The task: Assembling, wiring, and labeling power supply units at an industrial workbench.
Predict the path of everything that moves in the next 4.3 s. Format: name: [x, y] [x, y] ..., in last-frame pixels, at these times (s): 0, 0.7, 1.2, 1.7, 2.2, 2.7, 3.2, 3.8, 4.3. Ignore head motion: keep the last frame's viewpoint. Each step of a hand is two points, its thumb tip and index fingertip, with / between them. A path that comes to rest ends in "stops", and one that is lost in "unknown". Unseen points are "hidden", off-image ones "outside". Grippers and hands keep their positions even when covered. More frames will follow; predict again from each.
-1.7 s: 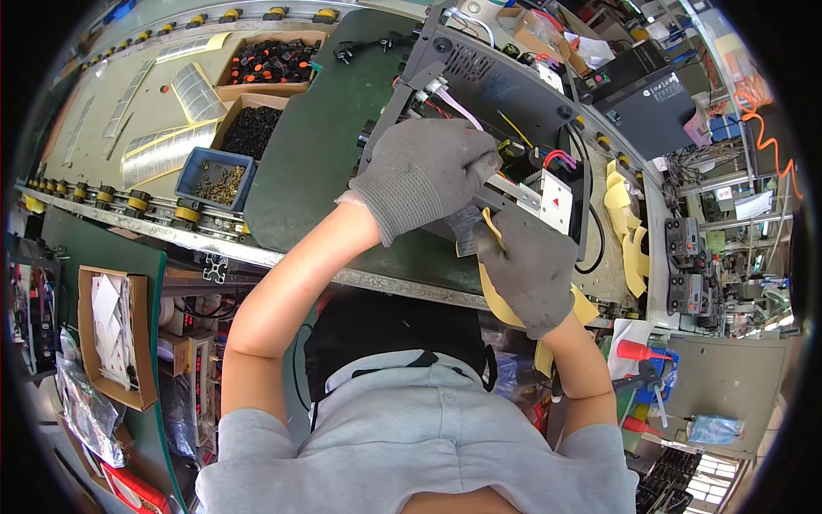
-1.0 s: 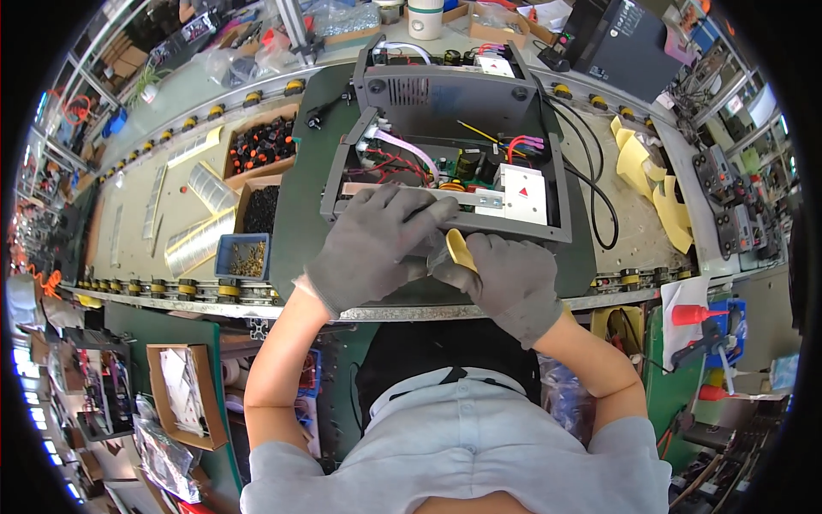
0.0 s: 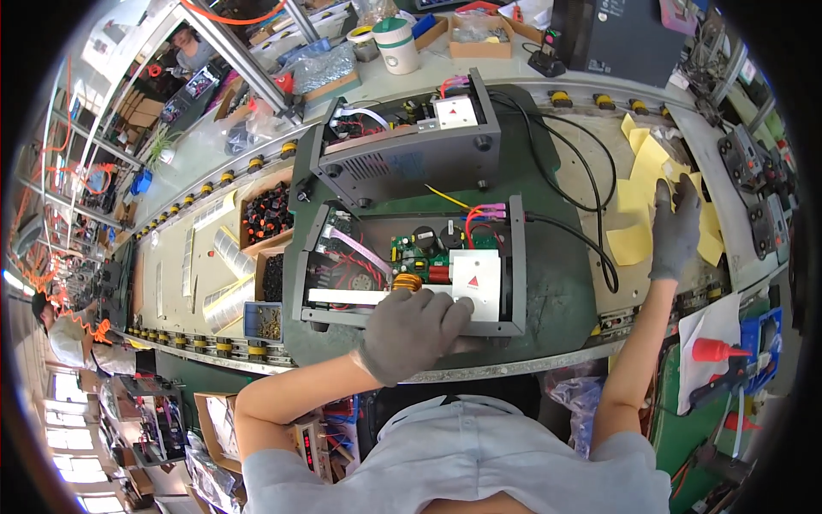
red pneumatic screwdriver: hidden hidden hidden outside [621, 89] [587, 172] [655, 204] [636, 198] [617, 194]
left hand: [470, 340]/[461, 305] [245, 281]/[246, 283] [285, 327]/[277, 319] [273, 321]/[274, 316] [250, 308]/[257, 295] [341, 219]/[364, 218] [424, 199]/[442, 231] [427, 214]/[440, 259] [429, 208]/[434, 254]

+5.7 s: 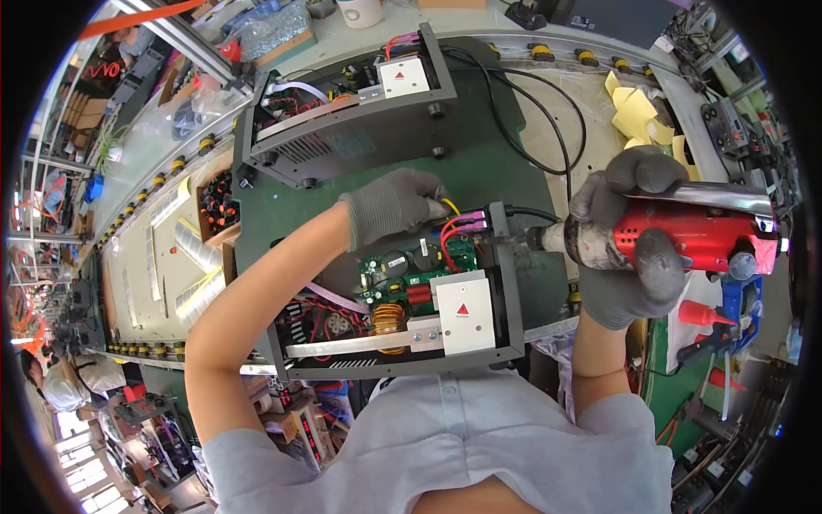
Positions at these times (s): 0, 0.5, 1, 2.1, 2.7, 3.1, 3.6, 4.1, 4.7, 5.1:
open gray power supply unit: [349, 118] [349, 118] [349, 118] [349, 118] [349, 118] [348, 111] [347, 174] [336, 176] stops
red pneumatic screwdriver: [655, 239] [610, 230] [586, 209] [554, 180] [660, 195] [662, 185] [652, 123] outside outside [500, 2]
left hand: [446, 213]/[443, 215] [452, 214]/[447, 208] [455, 212]/[448, 205] [450, 225]/[446, 220] [412, 180]/[411, 174] [350, 123]/[348, 125] [359, 221]/[358, 218] [336, 122]/[359, 105] [345, 107]/[374, 100] [340, 106]/[364, 110]
right hand: [650, 249]/[637, 164] [512, 245]/[539, 172] [477, 224]/[491, 166] [447, 207]/[483, 158] [592, 209]/[610, 104] [640, 186]/[648, 114] [688, 123]/[656, 45] outside outside outside

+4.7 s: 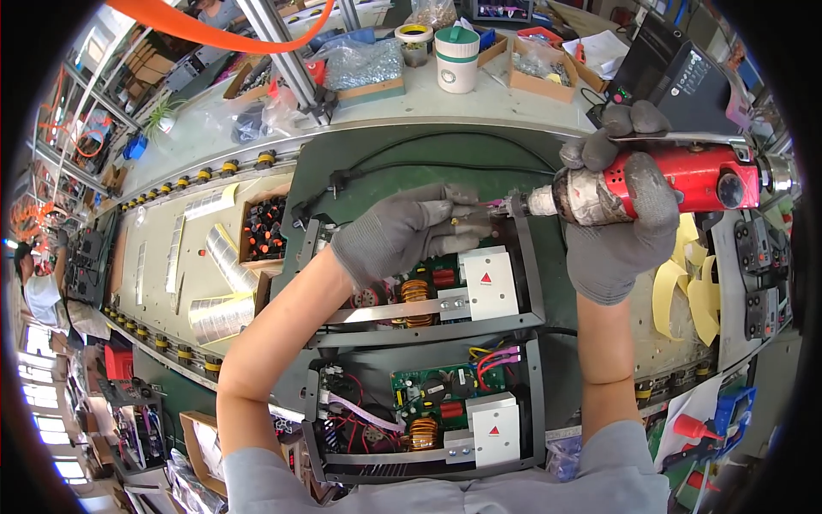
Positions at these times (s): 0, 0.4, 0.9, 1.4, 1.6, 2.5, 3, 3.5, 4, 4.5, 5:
red pneumatic screwdriver: [649, 185] [656, 192] [663, 199] [656, 199] [656, 201] [651, 195] [628, 186] [613, 180] [593, 170] [581, 152] [560, 127]
left hand: [453, 204]/[477, 200] [448, 200]/[466, 208] [445, 191]/[458, 222] [453, 195]/[459, 224] [456, 198]/[460, 223] [437, 208]/[432, 202] [463, 218]/[458, 222] [464, 216]/[460, 216] [475, 215]/[469, 219] [474, 221]/[470, 215] [479, 218]/[475, 216]
right hand: [645, 181]/[630, 112] [658, 181]/[651, 116] [676, 191]/[667, 126] [659, 192]/[653, 125] [658, 199]/[654, 127] [656, 196]/[650, 130] [575, 186]/[583, 130] [556, 185]/[571, 139] [519, 189]/[536, 136] [504, 175]/[513, 127] [506, 154]/[504, 128]

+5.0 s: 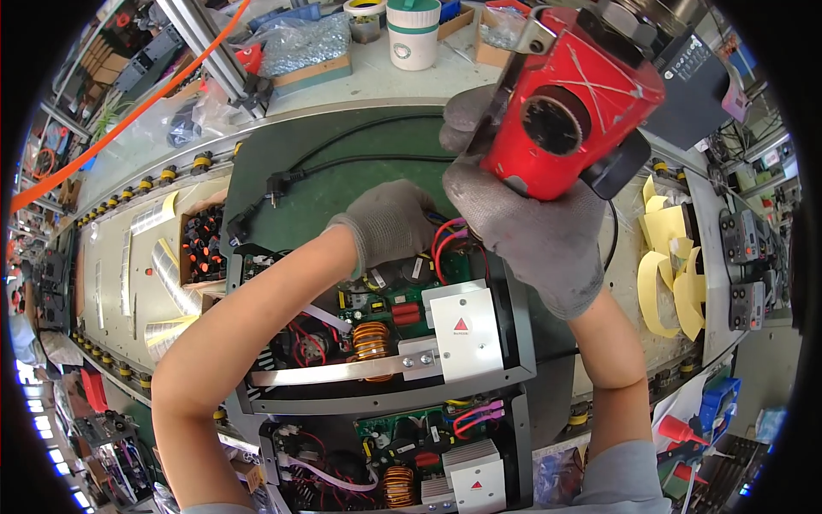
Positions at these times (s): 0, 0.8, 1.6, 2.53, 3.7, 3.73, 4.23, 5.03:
open gray power supply unit: [383, 317] [383, 317] [383, 317] [383, 317] [383, 317] [383, 317] [383, 317] [355, 245]
red pneumatic screwdriver: [561, 118] [572, 122] [599, 155] [586, 140] [539, 127] [535, 124] [583, 171] [600, 179]
left hand: [441, 224]/[437, 219] [440, 237]/[438, 229] [436, 226]/[442, 218] [436, 237]/[438, 226] [433, 236]/[445, 227] [431, 236]/[442, 227] [230, 280]/[248, 256] [273, 294]/[219, 228]
right hand: [479, 160]/[475, 117] [488, 163]/[465, 123] [508, 200]/[504, 147] [488, 180]/[495, 124] [448, 176]/[478, 127] [455, 175]/[476, 116] [577, 179]/[548, 164] [593, 200]/[543, 137]

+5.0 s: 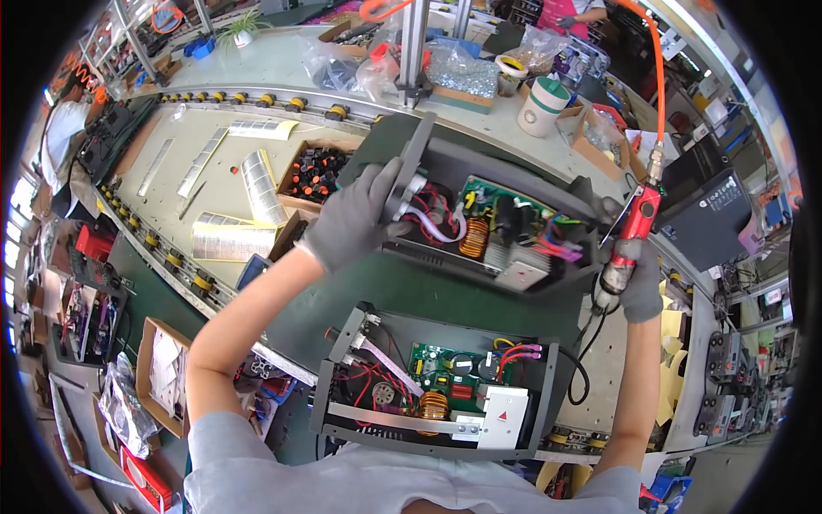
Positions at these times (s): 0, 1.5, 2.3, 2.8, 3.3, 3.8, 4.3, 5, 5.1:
open gray power supply unit: [434, 383] [471, 320] [503, 318] [488, 304] stops
left hand: [400, 227]/[398, 160] [377, 355]/[371, 313] [428, 368]/[418, 324] [172, 345]/[169, 341] [155, 369]/[154, 369] [145, 376]/[142, 371] [140, 367]/[139, 362] [152, 351]/[150, 350] [157, 340]/[160, 333]

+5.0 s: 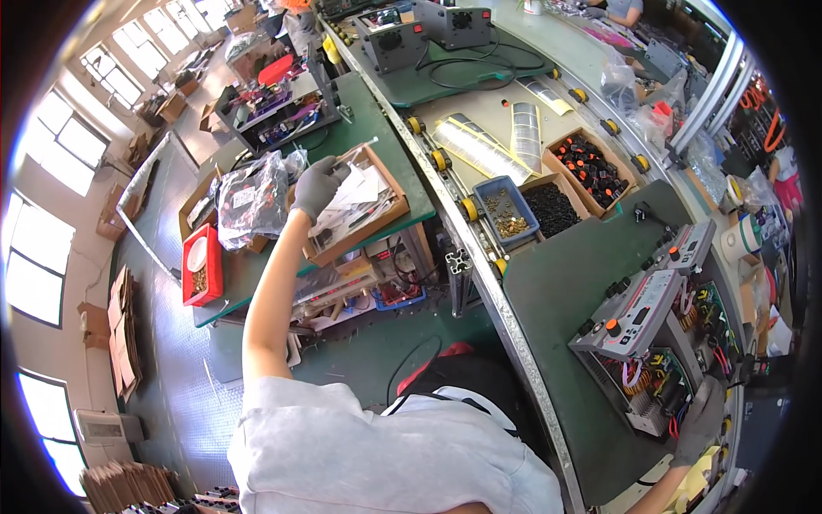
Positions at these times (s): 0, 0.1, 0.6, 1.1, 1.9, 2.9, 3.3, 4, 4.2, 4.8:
open gray power supply unit: [636, 351] [636, 351] [636, 351] [636, 351] [631, 336] [636, 319] [645, 326] stops
white zip tie: [356, 149] [390, 133] [621, 377] [677, 415] [677, 332] [648, 304] [635, 309] [637, 313] [637, 313] hidden
white zip tie: hidden [390, 147] [580, 406] [585, 376] [598, 317] [583, 284] [603, 329] [616, 297] stops
left hand: [346, 169]/[342, 169] [386, 161]/[386, 160] [591, 408]/[576, 408] [574, 386]/[575, 376] [583, 319]/[598, 290] [595, 296]/[594, 291] [616, 321]/[625, 313] [627, 318]/[625, 311] stops
right hand: [706, 387]/[712, 378] [720, 395]/[725, 387] [644, 390]/[652, 353] [696, 416]/[697, 402] [691, 344]/[692, 329] [658, 308]/[662, 302] [641, 315]/[645, 302] [647, 321]/[646, 301] [649, 322]/[646, 300] [638, 318]/[641, 300]

